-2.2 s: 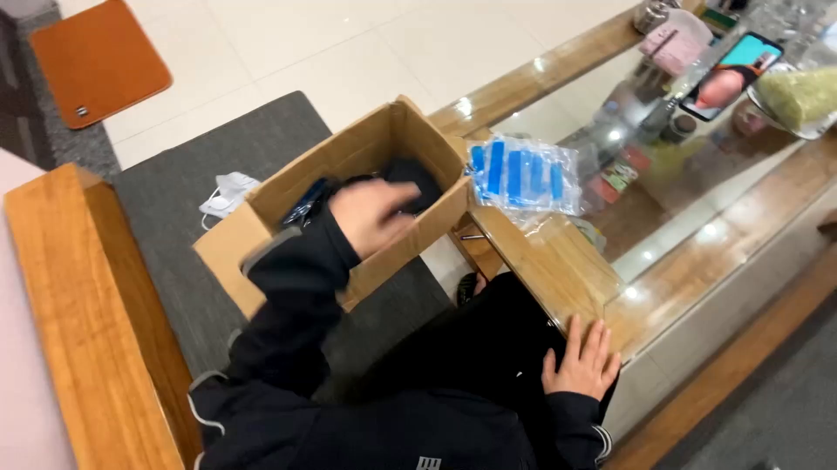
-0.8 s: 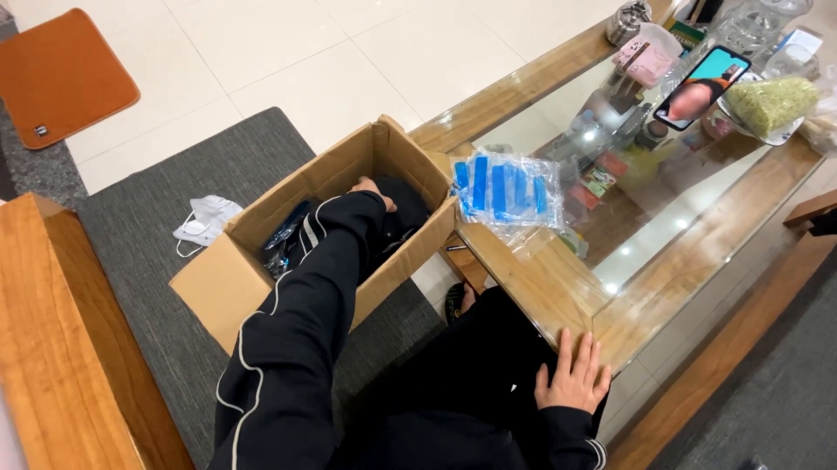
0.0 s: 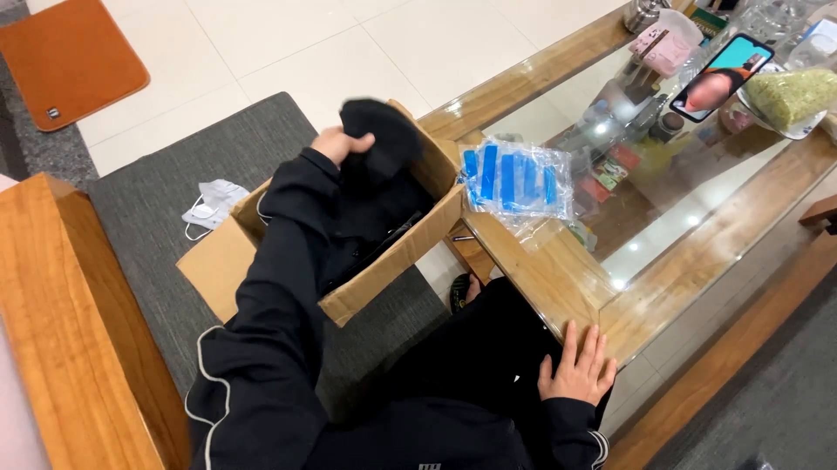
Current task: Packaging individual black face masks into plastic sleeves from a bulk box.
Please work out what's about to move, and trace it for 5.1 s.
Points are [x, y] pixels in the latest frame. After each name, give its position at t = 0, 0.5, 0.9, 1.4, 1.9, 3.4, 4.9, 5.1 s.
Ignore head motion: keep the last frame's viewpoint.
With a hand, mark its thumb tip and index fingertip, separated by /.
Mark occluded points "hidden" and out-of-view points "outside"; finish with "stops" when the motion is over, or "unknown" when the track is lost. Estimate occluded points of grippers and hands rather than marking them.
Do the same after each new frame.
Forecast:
stack of black face masks: [382, 136] [559, 276] [586, 320] [593, 325] [594, 319] [534, 297] stops
black face mask: hidden hidden hidden hidden hidden [567, 299] [613, 314] [620, 322]
left hand: [374, 139]/[369, 134] [541, 284]/[571, 254] [568, 319]/[594, 295] [573, 327]/[611, 299] [571, 322]/[603, 287] [552, 315]/[525, 293] [535, 319]/[526, 291] [538, 321]/[528, 293]
right hand: [548, 357]/[572, 324] [556, 339]/[618, 316] [577, 328]/[606, 314] [577, 332]/[606, 320] [580, 329]/[603, 320] [553, 328]/[561, 326] [581, 329]/[605, 312] [570, 325]/[582, 306]

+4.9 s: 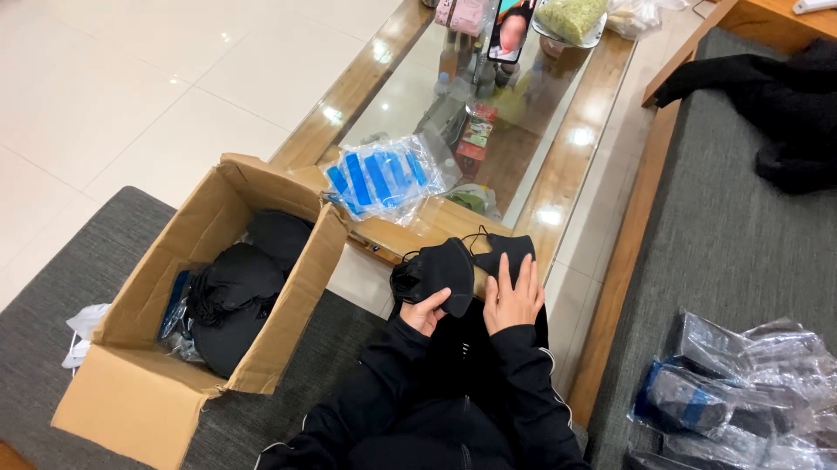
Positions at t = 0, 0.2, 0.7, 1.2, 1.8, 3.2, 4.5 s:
black face mask: hidden hidden hidden [453, 261] [510, 260] stops
right hand: [491, 279]/[504, 255] [476, 282]/[476, 261] [455, 291]/[461, 283] [466, 293]/[470, 285] [517, 281]/[537, 271] outside [455, 285]/[460, 279]

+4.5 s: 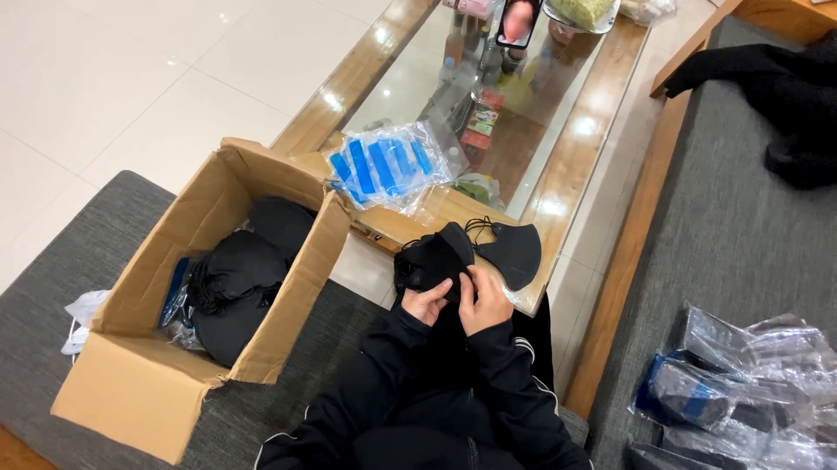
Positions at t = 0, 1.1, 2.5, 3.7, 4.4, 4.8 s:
black face mask: [456, 248] [515, 250] [516, 250] hidden hidden hidden
black face mask: hidden hidden [462, 252] [514, 248] [513, 245] [519, 251]
right hand: [462, 275]/[467, 269] [516, 268]/[526, 259] [461, 278]/[467, 267] [524, 267]/[551, 253] [496, 269]/[505, 246] [470, 260]/[473, 239]

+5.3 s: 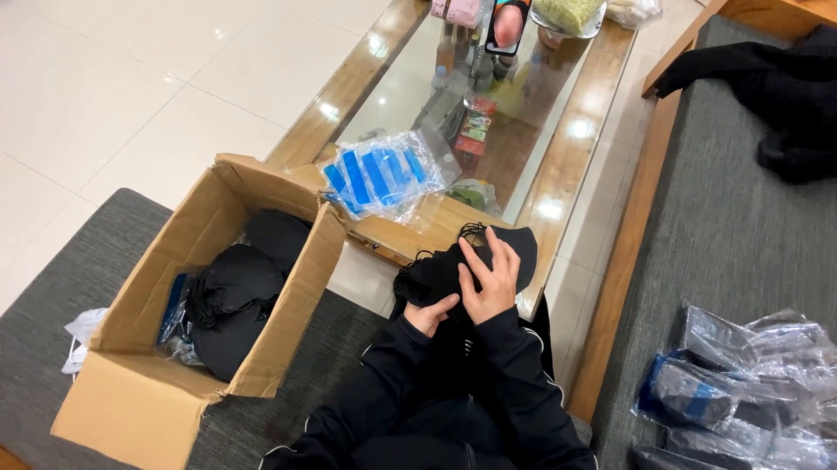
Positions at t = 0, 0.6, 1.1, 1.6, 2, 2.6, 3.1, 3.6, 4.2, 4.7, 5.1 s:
black face mask: hidden [455, 254] [505, 243] [510, 251] [512, 251] [512, 251] [512, 251] [512, 251] hidden hidden hidden
black face mask: hidden hidden hidden hidden hidden hidden hidden [458, 258] [481, 255] [508, 253] [507, 251]
left hand: [462, 296]/[440, 270] [454, 286]/[439, 266] [445, 289]/[433, 271] [447, 288]/[431, 265] [453, 292]/[436, 269] [465, 299]/[448, 275] [464, 295]/[444, 269] [456, 293]/[441, 271] stops
right hand: [465, 262]/[461, 240] [458, 285]/[460, 277] [517, 262]/[519, 264] [521, 270]/[538, 263] [509, 269]/[512, 256] [471, 268]/[471, 253] [466, 275]/[470, 255] [454, 288]/[457, 276] [492, 274]/[498, 269] [522, 271]/[534, 265] [516, 269]/[526, 257]

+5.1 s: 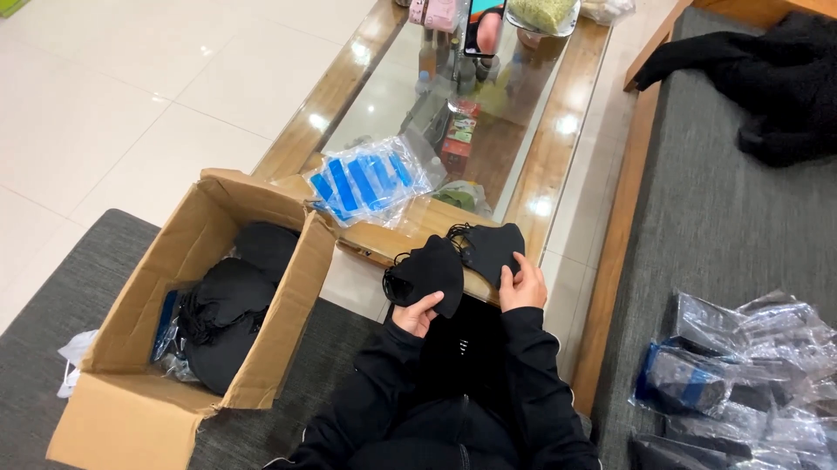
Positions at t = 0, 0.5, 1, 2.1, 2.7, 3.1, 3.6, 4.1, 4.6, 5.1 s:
black face mask: hidden hidden hidden [447, 261] [494, 250] stops
right hand: [506, 267]/[516, 254] [451, 287]/[465, 255] [506, 271]/[521, 254] [453, 288]/[454, 280] [507, 269]/[516, 264] [503, 272]/[527, 253] [493, 273]/[503, 255] [461, 267]/[460, 248] [449, 283]/[452, 270] [460, 284]/[461, 275]

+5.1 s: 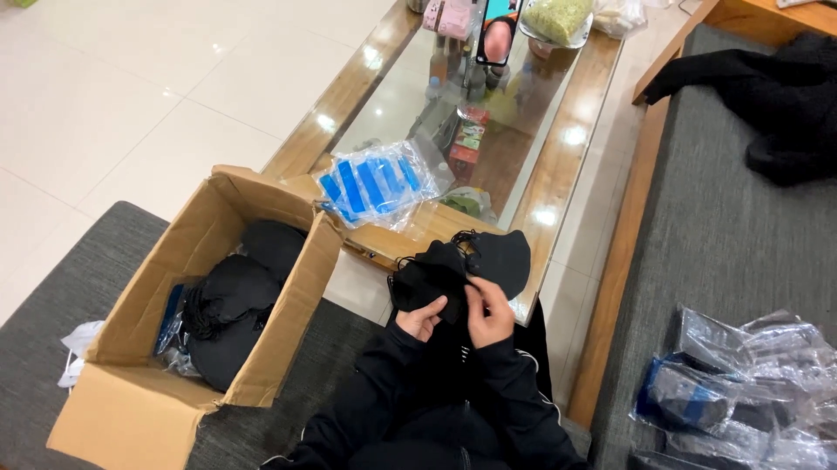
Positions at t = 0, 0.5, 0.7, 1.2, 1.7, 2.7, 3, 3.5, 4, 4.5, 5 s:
black face mask: [447, 264] [503, 256] [502, 256] [511, 253] [511, 253] [511, 253] hidden hidden hidden hidden hidden
black face mask: hidden hidden hidden hidden hidden [477, 255] [501, 253] stops
left hand: [449, 299]/[435, 278] [443, 297]/[432, 278] [445, 299]/[433, 276] [448, 298]/[437, 279] [461, 307]/[447, 282] [445, 302]/[436, 287] [439, 293]/[435, 282] [444, 304]/[438, 288] [443, 302]/[434, 285] [453, 307]/[438, 282] [460, 312]/[449, 289]
right hand: [467, 285]/[468, 277] [513, 273]/[526, 265] [511, 273]/[530, 260] [497, 271]/[504, 261] [467, 280]/[472, 255] [490, 277]/[492, 274] [510, 274]/[519, 272] [502, 278]/[512, 266] [516, 271]/[542, 250] [461, 287]/[483, 255] [462, 287]/[476, 255]

